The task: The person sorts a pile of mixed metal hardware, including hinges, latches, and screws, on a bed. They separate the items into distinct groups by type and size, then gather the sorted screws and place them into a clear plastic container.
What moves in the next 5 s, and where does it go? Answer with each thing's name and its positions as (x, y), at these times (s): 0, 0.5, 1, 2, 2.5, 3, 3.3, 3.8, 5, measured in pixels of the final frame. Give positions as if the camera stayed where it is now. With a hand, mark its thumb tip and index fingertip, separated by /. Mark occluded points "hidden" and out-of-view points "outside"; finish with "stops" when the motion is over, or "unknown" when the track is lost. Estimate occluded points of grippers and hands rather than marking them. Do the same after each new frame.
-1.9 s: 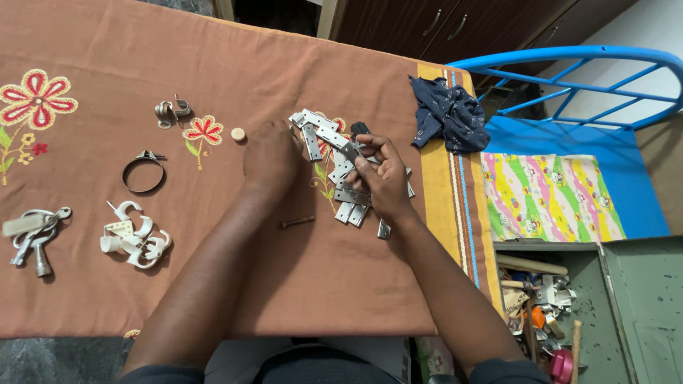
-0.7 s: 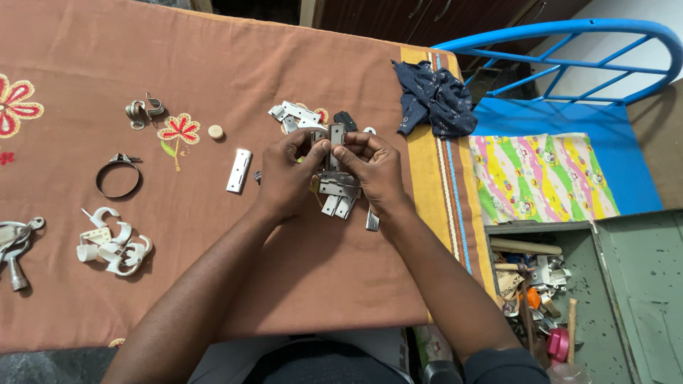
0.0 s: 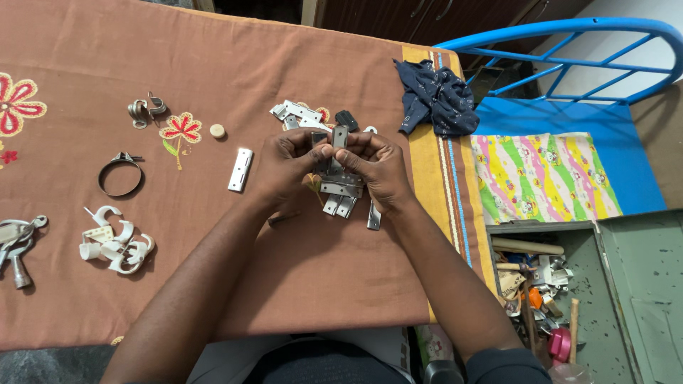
stack of metal hinges: (320, 149) (316, 153) (317, 158) (284, 141) (306, 142) (314, 145) (315, 145) (315, 147) (310, 139)
grey steel hinge: (339, 145) (330, 155) (324, 158) hidden hidden hidden hidden hidden hidden
steel hinge: (339, 189) hidden hidden (333, 187) (339, 150) (333, 149) (346, 142) (340, 146) hidden
left hand: (329, 149)/(333, 139) (286, 121)/(331, 128) (292, 126)/(343, 133) (265, 109)/(288, 121) (322, 136)/(322, 133) (323, 142)/(329, 138) (326, 144)/(332, 130) (329, 150)/(332, 134) (317, 133)/(323, 127)
right hand: (341, 154)/(341, 141) (335, 157)/(333, 144) (328, 165)/(328, 147) (337, 187)/(335, 172) (348, 148)/(352, 136) (336, 156)/(333, 140) (348, 144)/(344, 137) (341, 151)/(344, 139) (340, 152)/(339, 140)

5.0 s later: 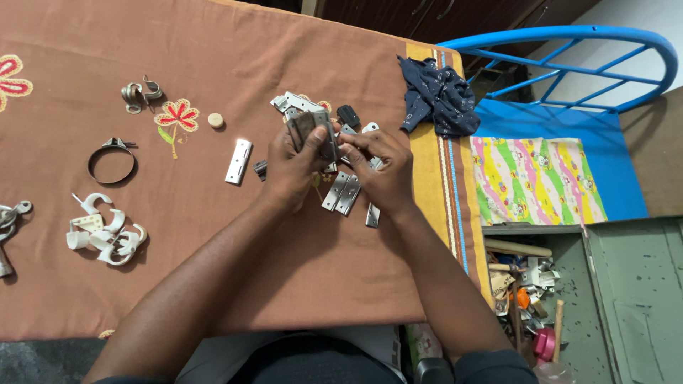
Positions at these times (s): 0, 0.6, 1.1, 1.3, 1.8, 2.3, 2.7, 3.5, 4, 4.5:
stack of metal hinges: (313, 134) (286, 122) (289, 127) (287, 127) (289, 128) (291, 136) (327, 155) (307, 144) (297, 133) (304, 148)
pair of steel hinges: (341, 193) (340, 202) (332, 198) (334, 195) (334, 192) (341, 182) (351, 147) hidden hidden hidden
shiny steel hinge: (372, 214) (372, 214) (372, 214) (372, 214) (372, 214) (372, 214) (372, 214) (372, 214) (369, 207) (394, 177)
left hand: (320, 129)/(326, 123) (295, 113)/(301, 106) (297, 118)/(302, 111) (297, 118)/(301, 110) (296, 117)/(303, 110) (281, 116)/(298, 111) (319, 134)/(334, 132) (312, 119)/(318, 127) (322, 125)/(318, 127) (326, 139)/(321, 141)
right hand: (343, 150)/(343, 137) (349, 212)/(333, 187) (336, 211)/(330, 189) (335, 208)/(333, 189) (331, 200)/(330, 185) (339, 188)/(335, 172) (346, 152)/(349, 124) (398, 141)/(393, 144) (372, 208)/(384, 192) (396, 169)/(404, 148)

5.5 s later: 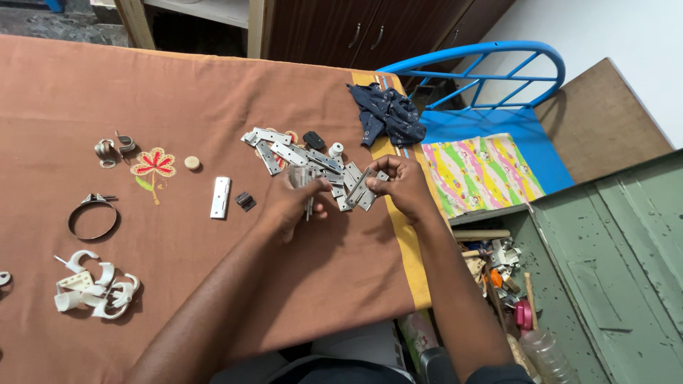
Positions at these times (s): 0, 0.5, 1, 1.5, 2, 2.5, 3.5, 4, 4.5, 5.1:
stack of metal hinges: (303, 186) (316, 191) (310, 188) (310, 194) (304, 191) (299, 190) (289, 186) (281, 188) (263, 182) (257, 179)
shiny steel hinge: (360, 186) (346, 200) (323, 195) (319, 194) (303, 193) hidden hidden hidden hidden hidden
steel hinge: hidden hidden hidden hidden hidden (359, 184) (314, 168) (293, 177) hidden hidden
left hand: (326, 179)/(320, 178) (340, 186)/(333, 179) (324, 170)/(330, 176) (285, 160)/(322, 172) (284, 155)/(313, 167) (288, 156)/(306, 168) (258, 156)/(292, 158) (255, 157)/(284, 159) (244, 144)/(261, 160) (249, 142)/(261, 148)
right hand: (368, 182)/(368, 172) (345, 188)/(345, 172) (331, 188)/(330, 168) (319, 187)/(325, 164) (304, 167)/(304, 153) (359, 187)/(369, 172) (308, 183)/(317, 153) (294, 188)/(296, 160) (331, 162)/(325, 151) (335, 208)/(345, 199)

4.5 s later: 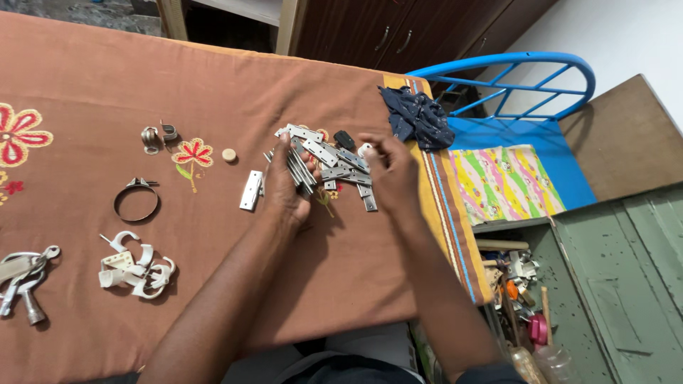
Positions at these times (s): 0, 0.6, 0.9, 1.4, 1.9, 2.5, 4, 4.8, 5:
few silver hinges: (368, 198) (370, 202) (364, 203) (369, 183) (350, 175) (360, 179) (347, 157) (355, 172) (352, 161)
left hand: (283, 133)/(297, 150) (289, 131)/(299, 137) (294, 133)/(298, 143) (290, 133)/(298, 147) (289, 134)/(297, 145) (270, 132)/(295, 143) (283, 137)/(290, 145) (268, 132)/(298, 149) (263, 133)/(293, 146)
right hand: (364, 155)/(358, 144) (361, 200)/(371, 192) (358, 188)/(369, 188) (367, 171)/(373, 166) (354, 185)/(357, 175) (352, 183)/(360, 161) (352, 160)/(347, 150) (363, 172)/(354, 161) (359, 168)/(359, 164)

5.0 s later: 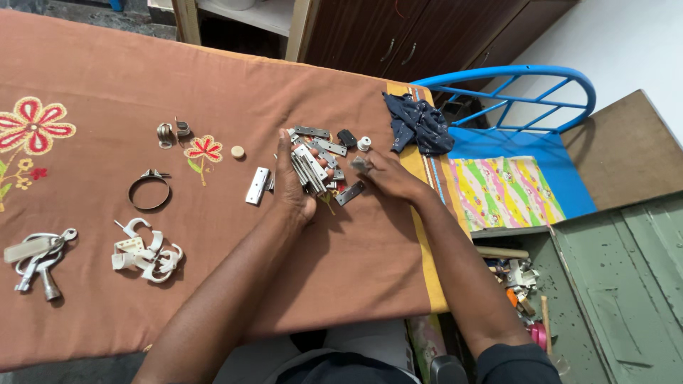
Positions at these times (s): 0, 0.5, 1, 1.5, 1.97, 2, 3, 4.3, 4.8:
stack of metal hinges: (307, 169) (304, 173) (303, 161) (296, 166) (279, 157) (279, 157) (293, 161) (265, 152) (254, 148)
few silver hinges: (361, 164) (324, 155) (308, 159) hidden hidden hidden hidden hidden hidden
dark steel hinge bundle: (350, 193) (350, 193) (350, 193) (350, 193) (351, 186) (353, 183) (327, 146) (333, 148) (352, 130)
left hand: (279, 131)/(306, 145) (262, 145)/(307, 142) (289, 139)/(312, 152) (291, 137)/(299, 140) (272, 131)/(281, 136) (271, 131)/(281, 136) (281, 126)/(294, 135) (254, 121)/(255, 129) (238, 114)/(242, 124)
right hand: (367, 171)/(367, 167) (328, 165)/(315, 156) (312, 186)/(301, 160) (362, 181)/(358, 167) (348, 194)/(347, 185) (347, 190)/(346, 182) (334, 146)/(332, 127) (323, 157)/(334, 144) (349, 138)/(349, 134)

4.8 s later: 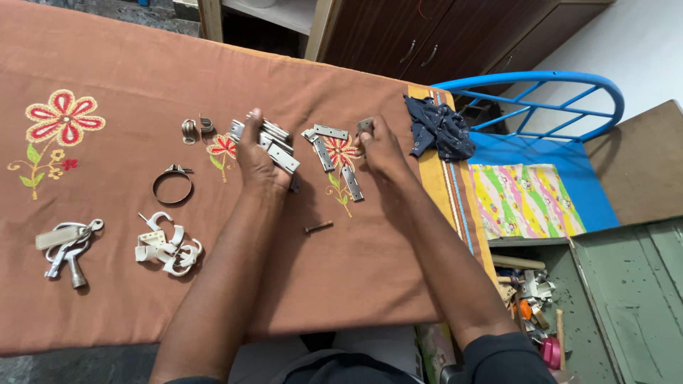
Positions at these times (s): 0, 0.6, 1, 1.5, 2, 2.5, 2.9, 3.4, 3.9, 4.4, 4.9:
stack of metal hinges: (269, 143) (220, 132) (228, 134) (234, 132) (311, 159) (372, 180) (383, 184) (386, 195) (376, 200) (373, 206) (368, 205)
dark steel hinge bundle: (365, 128) (325, 140) (321, 138) (333, 129) (394, 183) (407, 192) (408, 199) (397, 202) hidden hidden hidden
left hand: (255, 109)/(257, 119) (200, 100)/(206, 110) (210, 101)/(213, 111) (219, 97)/(223, 108) (312, 124)/(315, 135) (394, 181)/(377, 167) (404, 192)/(389, 171) (392, 187)/(390, 181) (351, 183)/(373, 179) (345, 182)/(377, 181) (348, 178)/(373, 185)
right hand: (362, 136)/(362, 132) (313, 163)/(326, 132) (315, 151)/(332, 137) (335, 129)/(339, 133) (397, 161)/(388, 177) (402, 192)/(391, 197) (401, 205)/(396, 195) (393, 206)/(387, 197) (375, 222)/(391, 184) (367, 230)/(385, 183) (361, 237)/(379, 186)

